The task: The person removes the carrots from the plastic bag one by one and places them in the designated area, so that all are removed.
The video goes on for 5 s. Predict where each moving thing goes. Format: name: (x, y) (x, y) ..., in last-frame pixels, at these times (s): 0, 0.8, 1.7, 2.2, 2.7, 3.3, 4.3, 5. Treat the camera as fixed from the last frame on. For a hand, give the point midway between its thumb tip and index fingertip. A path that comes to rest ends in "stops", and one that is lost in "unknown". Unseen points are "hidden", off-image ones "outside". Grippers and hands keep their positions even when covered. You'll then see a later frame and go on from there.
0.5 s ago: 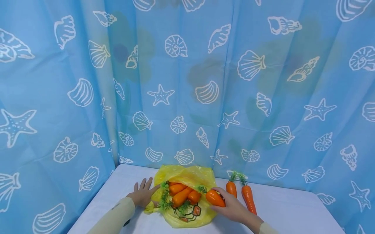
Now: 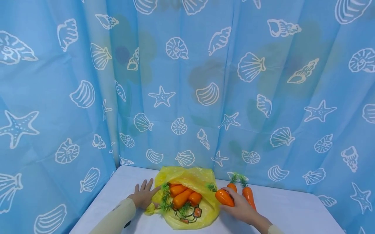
orange carrot with green top: (227, 199) (238, 196) (250, 196) (254, 194) (258, 194) (265, 194) (271, 195) (270, 197)
right hand: (221, 193) (230, 189) (241, 190) (245, 186) (250, 185) (257, 185) (263, 184) (264, 186)

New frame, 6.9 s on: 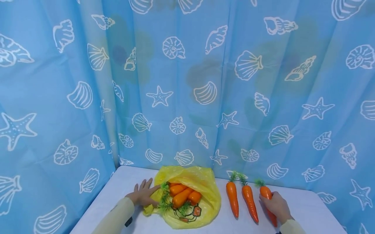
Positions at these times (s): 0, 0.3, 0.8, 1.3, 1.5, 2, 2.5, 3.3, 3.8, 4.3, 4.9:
right hand: (265, 195) (264, 196) (263, 197) (266, 202) (266, 203) (265, 202) (266, 204) (266, 201) (271, 198) (273, 188) (258, 185)

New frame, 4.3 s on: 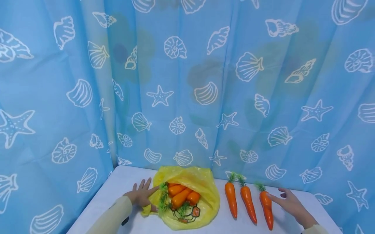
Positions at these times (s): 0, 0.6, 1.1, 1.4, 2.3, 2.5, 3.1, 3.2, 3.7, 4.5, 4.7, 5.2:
right hand: (272, 188) (257, 186) (246, 182) (241, 182) (225, 182) (222, 183) (211, 186) (210, 186) (205, 188) (199, 190) (197, 192) (195, 195)

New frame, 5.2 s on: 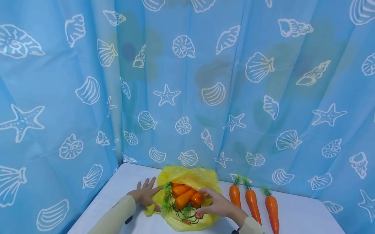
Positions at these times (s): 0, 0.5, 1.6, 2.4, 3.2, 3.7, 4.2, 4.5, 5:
orange carrot with green top: (198, 198) (198, 198) (198, 200) (199, 203) (200, 205) (200, 206) (199, 209) stops
right hand: (199, 197) (198, 195) (197, 200) (198, 201) (198, 204) (200, 204) (200, 207) stops

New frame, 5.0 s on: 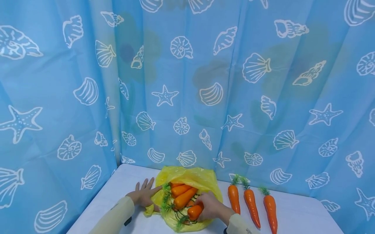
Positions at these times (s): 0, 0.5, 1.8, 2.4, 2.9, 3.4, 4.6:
orange carrot with green top: (196, 211) (197, 212) (192, 213) (188, 208) (189, 197) (198, 197) (225, 195)
right hand: (198, 210) (198, 210) (193, 212) (188, 208) (188, 201) (194, 192) (221, 180)

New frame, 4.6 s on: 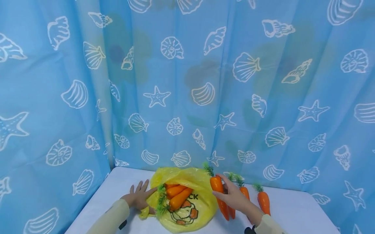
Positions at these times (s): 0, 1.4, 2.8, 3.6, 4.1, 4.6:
orange carrot with green top: (220, 194) (242, 189) (265, 197) (273, 201) (277, 204) (278, 205)
right hand: (215, 179) (237, 178) (260, 182) (268, 187) (272, 192) (274, 195)

